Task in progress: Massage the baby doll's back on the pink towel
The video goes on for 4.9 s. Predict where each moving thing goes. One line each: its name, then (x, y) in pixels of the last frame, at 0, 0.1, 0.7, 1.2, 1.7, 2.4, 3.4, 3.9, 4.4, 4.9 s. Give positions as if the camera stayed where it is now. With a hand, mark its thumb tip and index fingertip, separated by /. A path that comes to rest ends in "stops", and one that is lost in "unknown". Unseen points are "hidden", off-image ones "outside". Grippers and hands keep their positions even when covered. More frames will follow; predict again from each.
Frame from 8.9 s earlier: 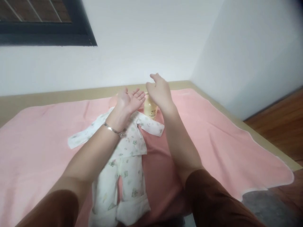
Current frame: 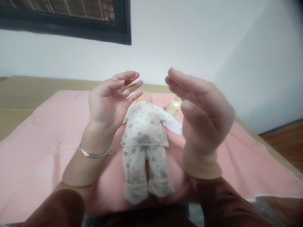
left hand: (121, 79)/(135, 75) (125, 82)/(139, 76) (133, 110)/(136, 106) (137, 110)/(138, 106) (136, 111)/(138, 106) (136, 111)/(138, 106) (136, 111)/(137, 107) (136, 111)/(138, 106) (136, 112)/(137, 107) (147, 112)/(145, 106)
right hand: (182, 103)/(182, 77) (186, 110)/(187, 83) (140, 117)/(134, 113) (142, 113)/(145, 104) (142, 115)/(139, 109) (143, 114)/(140, 108) (149, 108)/(150, 105) (141, 116)/(138, 109) (138, 121)/(134, 112) (148, 108)/(147, 102)

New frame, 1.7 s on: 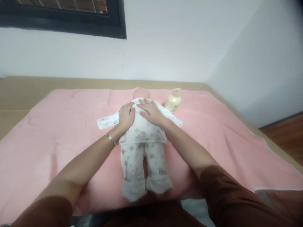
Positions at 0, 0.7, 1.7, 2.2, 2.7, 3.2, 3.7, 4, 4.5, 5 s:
left hand: (133, 108)/(135, 103) (133, 108)/(135, 103) (133, 108)/(134, 103) (133, 108)/(135, 103) (133, 109)/(134, 104) (144, 109)/(142, 102) (138, 103)/(140, 101) (140, 107)/(137, 102) (139, 105)/(139, 105) (141, 110)/(141, 108)
right hand: (140, 112)/(137, 106) (140, 111)/(137, 105) (146, 105)/(148, 102) (138, 113)/(135, 106) (135, 118)/(131, 109) (145, 105)/(144, 99) (143, 106)/(146, 100) (143, 103)/(146, 103) (144, 108)/(145, 104) (144, 104)/(146, 104)

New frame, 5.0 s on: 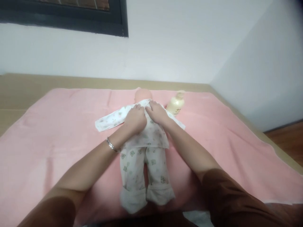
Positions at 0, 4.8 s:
baby doll in white patterned pajamas: (144, 141) (136, 128)
right hand: (146, 106)/(147, 106) (144, 160)/(127, 168)

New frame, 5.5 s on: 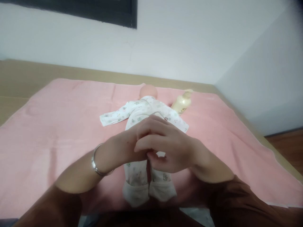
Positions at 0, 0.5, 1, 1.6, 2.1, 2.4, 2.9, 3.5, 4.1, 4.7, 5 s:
baby doll in white patterned pajamas: (143, 117) (143, 117) (148, 138) stops
right hand: (151, 148)/(139, 157) (157, 110)/(148, 108) (149, 107)/(148, 100) (147, 109)/(145, 101) (144, 114)/(145, 103) (149, 108)/(149, 100) (148, 107)/(149, 100) (150, 105)/(151, 100) (145, 109)/(148, 100) (149, 110)/(152, 101) (150, 109)/(151, 102)

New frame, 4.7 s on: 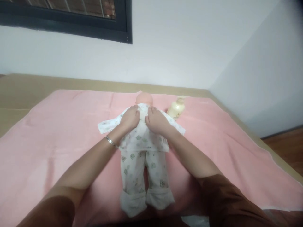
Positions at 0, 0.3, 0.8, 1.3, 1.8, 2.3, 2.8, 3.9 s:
right hand: (146, 117)/(149, 108) (146, 116)/(147, 109) (145, 118)/(148, 111) (147, 110)/(151, 110) stops

